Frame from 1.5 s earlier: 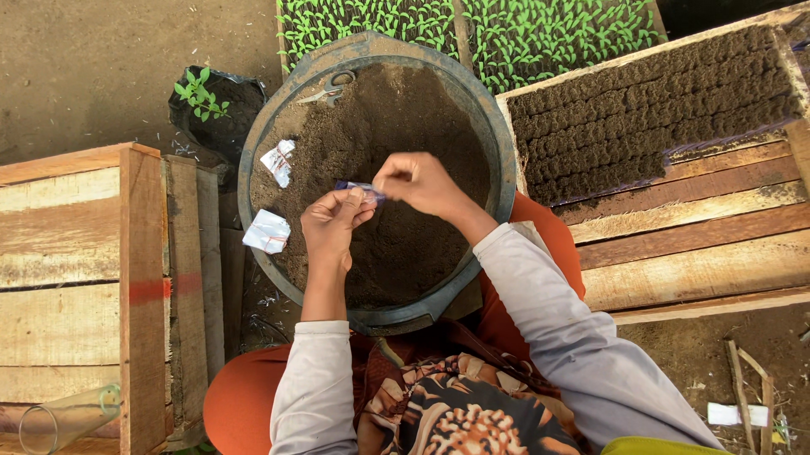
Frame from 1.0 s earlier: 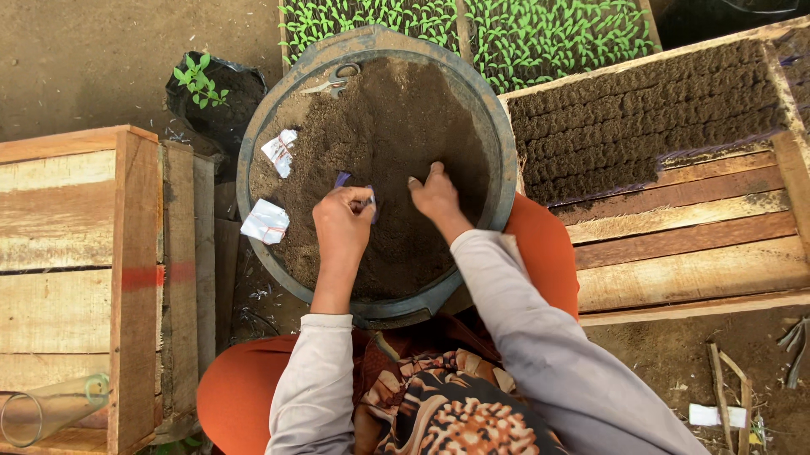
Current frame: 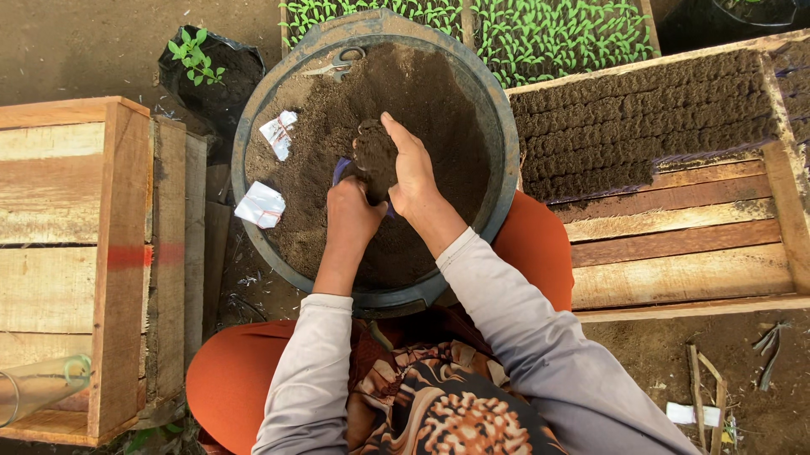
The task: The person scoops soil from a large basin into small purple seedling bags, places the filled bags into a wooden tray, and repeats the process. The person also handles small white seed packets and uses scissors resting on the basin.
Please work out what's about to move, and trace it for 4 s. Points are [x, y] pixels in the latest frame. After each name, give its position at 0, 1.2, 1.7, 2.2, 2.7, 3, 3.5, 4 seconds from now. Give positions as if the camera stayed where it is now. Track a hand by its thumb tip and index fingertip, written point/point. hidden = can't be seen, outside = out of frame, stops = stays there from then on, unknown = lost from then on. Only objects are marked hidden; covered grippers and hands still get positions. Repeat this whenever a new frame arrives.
small purple seedling bag: [378, 198] [379, 199] [416, 195] [666, 149] [660, 166] hidden hidden hidden
left hand: [380, 202]/[365, 208] [378, 215]/[372, 178] [423, 213]/[406, 159] [378, 190]/[372, 161] [358, 185]/[352, 156] [349, 179]/[341, 151] [327, 184]/[317, 168] [334, 176]/[326, 181]
right hand: [365, 112]/[368, 112] [404, 192]/[395, 194] [419, 204]/[414, 168] [652, 154]/[672, 145] [664, 186]/[659, 166] [651, 176]/[647, 171] [437, 119]/[421, 100] [413, 154]/[410, 136]

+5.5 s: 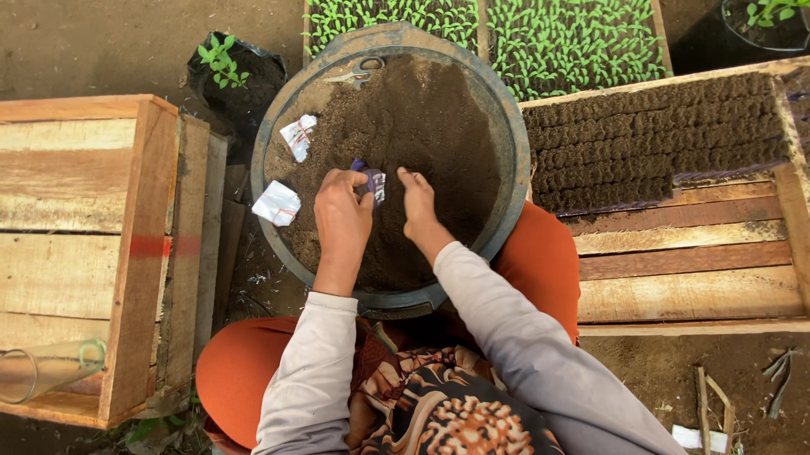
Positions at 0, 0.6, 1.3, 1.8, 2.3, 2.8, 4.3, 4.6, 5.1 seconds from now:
small purple seedling bag: [375, 186] [387, 199] [383, 197] [390, 197] [421, 202] [602, 162] hidden hidden hidden
small purple seedling bag: [357, 166] [357, 166] [357, 166] [357, 166] [357, 166] [357, 166] [357, 166] [347, 175] [380, 194]
left hand: [367, 196]/[362, 179] [389, 202]/[378, 197] [382, 204]/[380, 188] [385, 214]/[381, 178] [430, 221]/[415, 167] [414, 205]/[413, 174] [344, 185]/[325, 164] [336, 176]/[336, 174] [375, 182]/[377, 192]
right hand: [400, 170]/[400, 181] [393, 124]/[389, 124] [402, 194]/[393, 193] [414, 198]/[407, 197] [425, 216]/[420, 179] [596, 169]/[605, 159] [460, 134]/[449, 116] [403, 175]/[390, 159] [389, 196]/[387, 193]

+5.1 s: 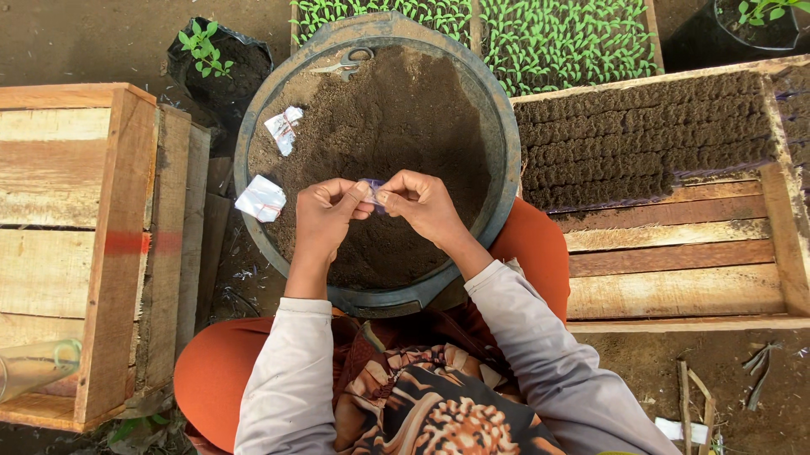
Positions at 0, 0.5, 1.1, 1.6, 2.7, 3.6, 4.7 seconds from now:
small purple seedling bag: [372, 193] [355, 187] [350, 194] [370, 207] [363, 202] [355, 200] [656, 161]
left hand: [366, 182]/[369, 191] [342, 192]/[339, 178] [347, 197]/[338, 183] [367, 210]/[358, 199] [381, 217]/[378, 193] [365, 208]/[364, 193] [380, 204]/[378, 175]
right hand: [381, 196]/[379, 193] [358, 208]/[393, 189] [385, 145]/[377, 144] [360, 114]/[370, 117] [381, 197]/[377, 196] [378, 192]/[362, 182] [641, 168]/[659, 151]

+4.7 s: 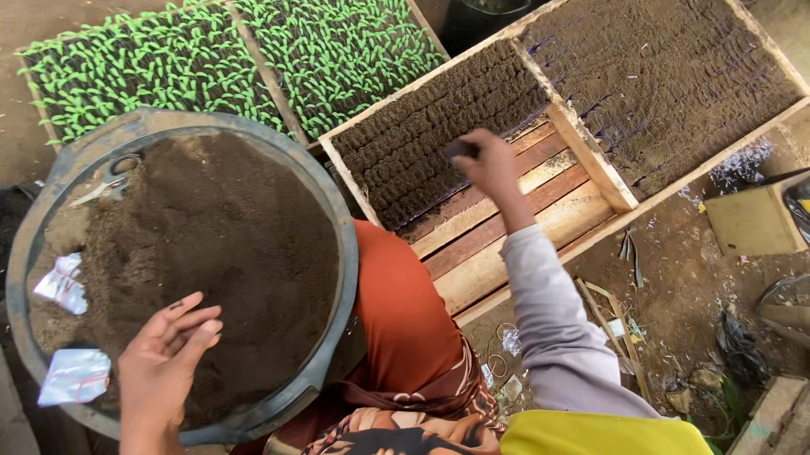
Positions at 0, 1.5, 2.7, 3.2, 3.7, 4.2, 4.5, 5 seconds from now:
rubber-banded bundle of white bags: [75, 377] [115, 352] [108, 346] [71, 341] [69, 364] stops
loose stack of pale purple bags: hidden hidden hidden [100, 303] [126, 313] [138, 302] [137, 300] [140, 333]
left hand: [211, 325]/[198, 292] [117, 367]/[63, 356] [95, 359]/[63, 324] [57, 352]/[46, 332] [100, 322]/[74, 298] [130, 303]/[137, 288] [139, 306]/[138, 288] [11, 313]/[94, 274]
right hand: [453, 161]/[459, 141] [147, 293]/[121, 300] [108, 336]/[94, 330] [112, 286]/[104, 284] [128, 294]/[122, 289] [117, 288]/[108, 271] [103, 283]/[99, 279] [84, 332]/[134, 322]

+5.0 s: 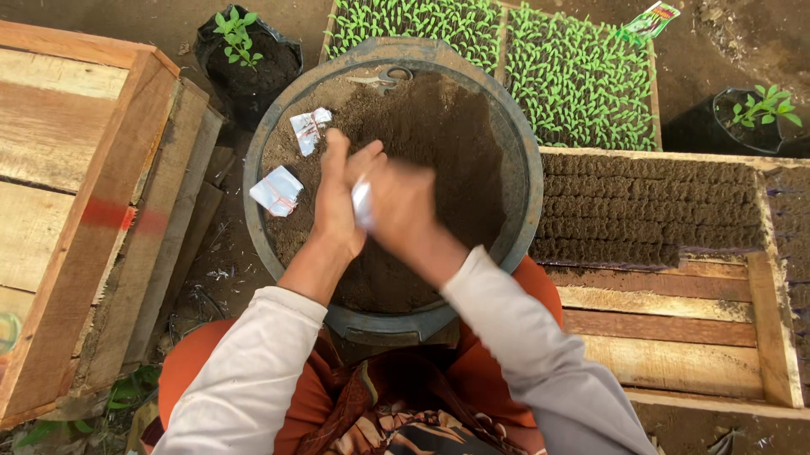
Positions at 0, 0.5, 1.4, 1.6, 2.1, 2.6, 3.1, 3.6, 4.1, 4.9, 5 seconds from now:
loose stack of pale purple bags: [363, 202] hidden hidden [380, 181] [352, 190] [315, 197] [288, 169] [305, 186] [335, 200] [326, 207] [320, 207]
left hand: [333, 127]/[354, 140] [306, 144]/[369, 141] [317, 144]/[369, 140] [387, 152]/[400, 145] [386, 182]/[381, 182] [355, 186]/[355, 183] [297, 165]/[288, 164] [313, 186]/[308, 180] [330, 204]/[334, 192] [324, 192]/[327, 192] [319, 194]/[321, 195]
right hand: [344, 173]/[363, 192] [354, 190]/[367, 199] [366, 172]/[372, 202] [403, 121]/[401, 168] [386, 126]/[373, 164] [357, 131]/[335, 154] [307, 205]/[328, 212] [346, 155]/[340, 166] [320, 161]/[320, 148] [377, 207]/[367, 186] [375, 203]/[366, 184]

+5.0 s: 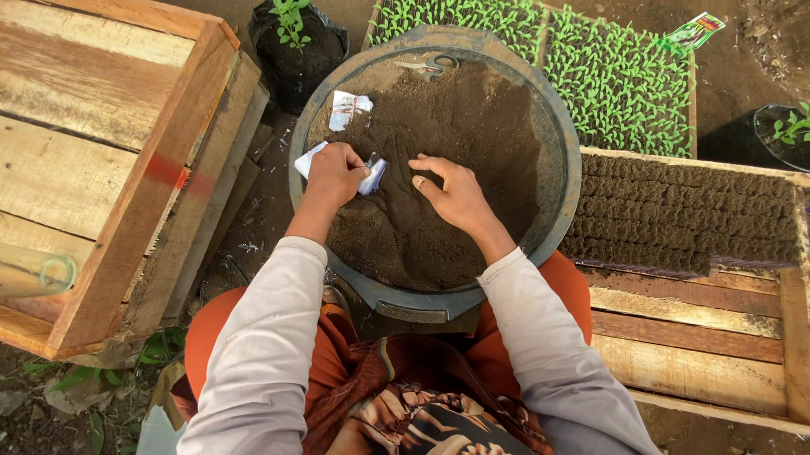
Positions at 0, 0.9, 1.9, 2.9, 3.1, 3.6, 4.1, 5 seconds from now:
small purple seedling bag: [372, 163] [424, 157] [425, 185] [432, 181] [432, 182] [450, 180] [606, 193] [722, 267]
left hand: [361, 169]/[362, 170] [414, 153]/[418, 162] [417, 176]/[415, 165] [422, 186]/[421, 172] [417, 186]/[426, 167] [456, 205]/[453, 169] [391, 165]/[388, 132] [327, 178]/[329, 168]
right hand: [418, 179]/[410, 160] [439, 154]/[438, 152] [475, 114]/[459, 112] [447, 189]/[437, 189] [443, 191]/[442, 189] [470, 195]/[465, 155] [587, 201]/[598, 197] [712, 285]/[716, 263]

